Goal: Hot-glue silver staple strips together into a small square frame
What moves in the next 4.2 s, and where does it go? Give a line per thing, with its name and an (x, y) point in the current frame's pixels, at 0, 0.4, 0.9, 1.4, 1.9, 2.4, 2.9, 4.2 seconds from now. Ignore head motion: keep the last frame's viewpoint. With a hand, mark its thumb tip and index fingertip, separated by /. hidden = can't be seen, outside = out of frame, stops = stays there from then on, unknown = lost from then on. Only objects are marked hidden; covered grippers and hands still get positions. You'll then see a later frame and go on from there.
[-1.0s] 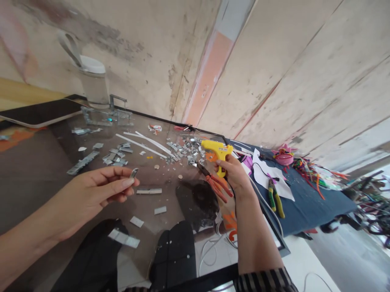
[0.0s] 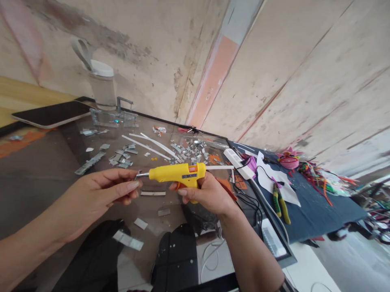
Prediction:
left hand: (138, 186)/(138, 177) (139, 187)/(138, 180) (136, 184)/(136, 176) (137, 185)/(137, 178) (137, 184)/(136, 176) (136, 186)/(135, 176) (135, 186)/(134, 176) (133, 185)/(130, 172)

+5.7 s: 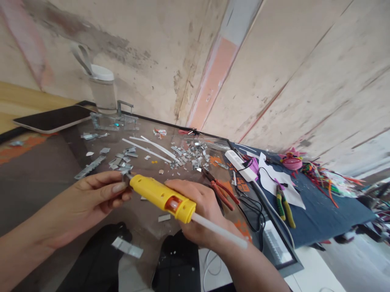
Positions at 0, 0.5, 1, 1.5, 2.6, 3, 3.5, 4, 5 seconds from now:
yellow hot glue gun: (163, 198) (157, 205) (162, 200) (158, 204) (166, 194) (166, 193) (170, 189) (169, 191) (161, 204)
right hand: (170, 209)/(163, 188) (159, 219)/(159, 188) (163, 217)/(165, 187) (163, 218)/(162, 188) (171, 206)/(164, 186) (170, 205)/(165, 186) (171, 202)/(167, 185) (170, 204)/(167, 186) (169, 216)/(163, 189)

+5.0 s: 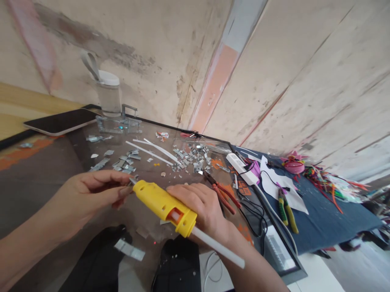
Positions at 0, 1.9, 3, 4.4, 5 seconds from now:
yellow hot glue gun: (165, 207) (169, 203) (179, 197) (168, 203) (167, 205)
right hand: (171, 218)/(166, 192) (174, 217)/(170, 190) (185, 203)/(177, 187) (173, 213)/(170, 190) (173, 218)/(171, 192)

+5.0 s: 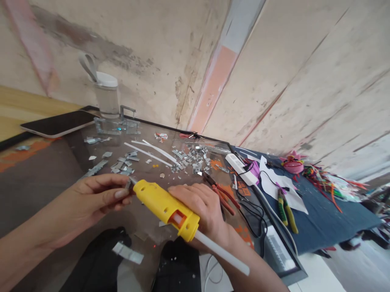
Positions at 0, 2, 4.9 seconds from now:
yellow hot glue gun: (166, 208) (162, 211) (193, 186)
small silver staple strip piece: (130, 186) hidden (137, 216)
right hand: (171, 221)/(169, 194) (168, 227)/(165, 194) (191, 200)/(189, 195)

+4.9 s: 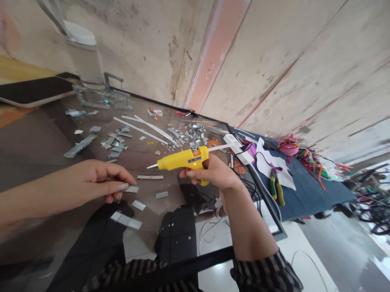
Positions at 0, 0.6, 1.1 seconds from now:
yellow hot glue gun: (188, 161) (175, 163) (179, 166)
left hand: (127, 185)/(131, 183) (134, 187)/(138, 187) (130, 196)/(138, 187)
right hand: (186, 174)/(184, 170) (171, 175)/(169, 170) (172, 177)/(171, 172)

